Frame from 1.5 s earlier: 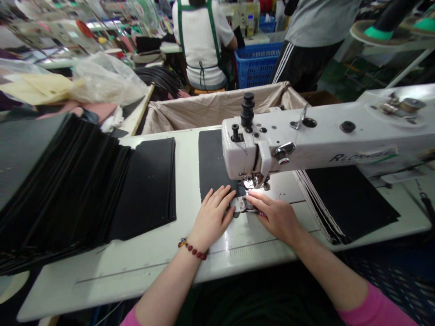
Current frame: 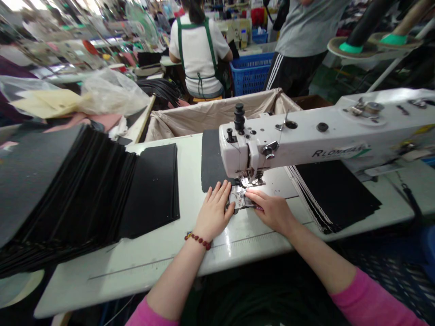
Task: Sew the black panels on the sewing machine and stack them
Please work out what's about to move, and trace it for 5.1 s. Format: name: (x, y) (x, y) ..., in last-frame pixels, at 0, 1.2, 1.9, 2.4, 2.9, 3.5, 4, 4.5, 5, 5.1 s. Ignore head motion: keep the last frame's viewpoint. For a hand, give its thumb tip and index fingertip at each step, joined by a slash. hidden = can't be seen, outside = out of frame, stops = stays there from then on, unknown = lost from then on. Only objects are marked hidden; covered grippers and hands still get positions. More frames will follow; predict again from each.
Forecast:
black panel with beige backing: (217, 161) (211, 247) (212, 248) (214, 249) (220, 246) (230, 303) (120, 256) outside (42, 168) (42, 168)
black panel with beige backing: (334, 192) (334, 192) (334, 192) (334, 192) (334, 192) (334, 192) (334, 192) (341, 192) (250, 269) (234, 272)
thread snips: (254, 206) (262, 221) (298, 252) (288, 249) (267, 260) (299, 270) (344, 233) (355, 229) outside (253, 255)
left hand: (234, 204)/(233, 184) (190, 299)/(213, 267) (274, 251)/(274, 252) (270, 268)/(272, 270) (164, 309)/(179, 290) outside/(137, 283) unknown
right hand: (257, 207)/(245, 194) (262, 225)/(250, 215) (295, 258)/(298, 257) (288, 253)/(292, 257) (271, 262)/(258, 248) (287, 280)/(278, 265) (335, 234)/(325, 207) (350, 236)/(337, 218) outside/(234, 318) (247, 264)/(239, 254)

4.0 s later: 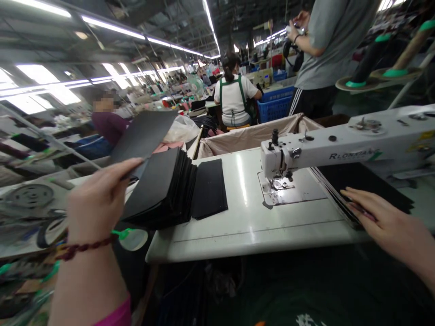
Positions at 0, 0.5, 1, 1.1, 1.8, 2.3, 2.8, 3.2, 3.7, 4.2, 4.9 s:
black panel with beige backing: (204, 216) (153, 180) (169, 167) stops
black panel with beige backing: (364, 186) (363, 186) (286, 243) (273, 240) (269, 223) (270, 222) (270, 222) (268, 222) (267, 216) (264, 207) (258, 186)
thread snips: (362, 210) (380, 216) (283, 272) (288, 229) (284, 202) stops
right hand: (354, 212)/(344, 193) (376, 222)/(363, 208) (282, 272)/(277, 267) (284, 233)/(277, 228) (286, 203)/(277, 192) stops

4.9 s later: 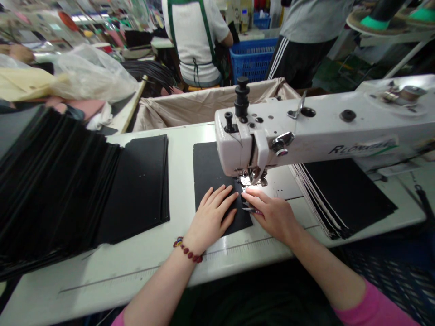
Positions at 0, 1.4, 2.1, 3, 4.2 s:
black panel with beige backing: (217, 186) (210, 157) (211, 156) (212, 157) (199, 265)
thread snips: (251, 210) (252, 208) (273, 172) (287, 226) (313, 251)
left hand: (234, 211)/(239, 195) (233, 204)/(234, 183) (233, 204)/(232, 182) (233, 204)/(229, 181) (259, 277)/(256, 252)
right hand: (255, 210)/(243, 194) (257, 210)/(243, 194) (260, 169)/(267, 176) (274, 222)/(277, 224) (303, 251)/(295, 245)

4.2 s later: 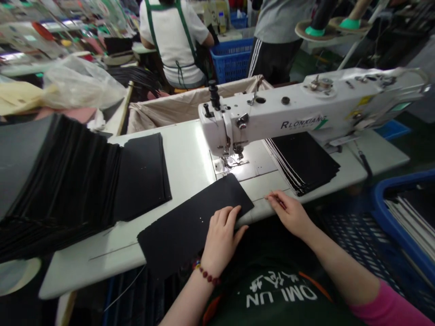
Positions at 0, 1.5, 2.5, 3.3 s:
black panel with beige backing: (197, 222) (199, 223) (216, 260) (226, 260)
thread snips: (277, 200) (242, 221) (253, 210) hidden
left hand: (243, 226)/(239, 210) (158, 269)/(169, 249) (146, 260)/(149, 249) (161, 256)/(167, 245)
right hand: (270, 200)/(267, 200) (237, 224)/(235, 214) (250, 215)/(249, 218) unknown

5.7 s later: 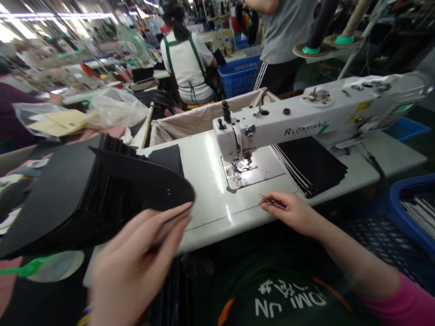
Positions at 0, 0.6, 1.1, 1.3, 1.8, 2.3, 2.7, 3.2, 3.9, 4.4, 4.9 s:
black panel with beige backing: (160, 188) (222, 196) (222, 197) (222, 196) (223, 197) (223, 197) (226, 200) (226, 200) (227, 199) (228, 200) (228, 205)
thread snips: (273, 203) (253, 217) (250, 213) (250, 212) (260, 209) (255, 214) (268, 223) (265, 226) (271, 220) (262, 210) (252, 202)
left hand: (202, 218)/(198, 210) (239, 217)/(239, 205) (241, 217)/(241, 204) (242, 217)/(242, 206) (243, 217)/(242, 206) (242, 217)/(243, 204) (242, 226)/(248, 210) (243, 227)/(250, 212) (242, 227)/(248, 213) (235, 223)/(240, 220) (229, 214)/(226, 217)
right hand: (264, 207)/(263, 206) (248, 223)/(255, 225) (249, 218)/(255, 222) (250, 217)/(255, 222) (256, 214)/(263, 218) (255, 219)/(263, 222) (266, 229)/(275, 229) (264, 231)/(275, 233) (266, 225)/(274, 226) (248, 222)/(246, 212) (236, 212)/(241, 215)

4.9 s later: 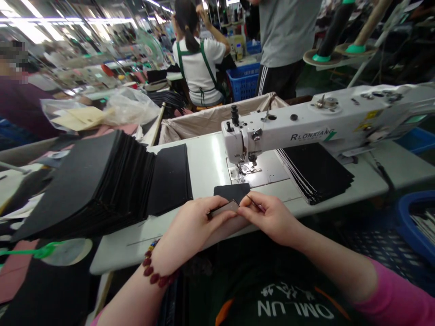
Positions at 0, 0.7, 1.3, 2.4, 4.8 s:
black panel with beige backing: (232, 205) (234, 211) (234, 211) (236, 213) (65, 172)
thread snips: (256, 204) (255, 210) (255, 212) (259, 212) (321, 199)
left hand: (232, 214)/(229, 216) (239, 216)/(244, 220) (240, 217)/(244, 222) (242, 219)/(245, 224) (82, 203)/(85, 188)
right hand: (239, 212)/(244, 215) (253, 217)/(261, 216) (254, 218)/(262, 216) (255, 215)/(262, 215) (313, 199)/(312, 181)

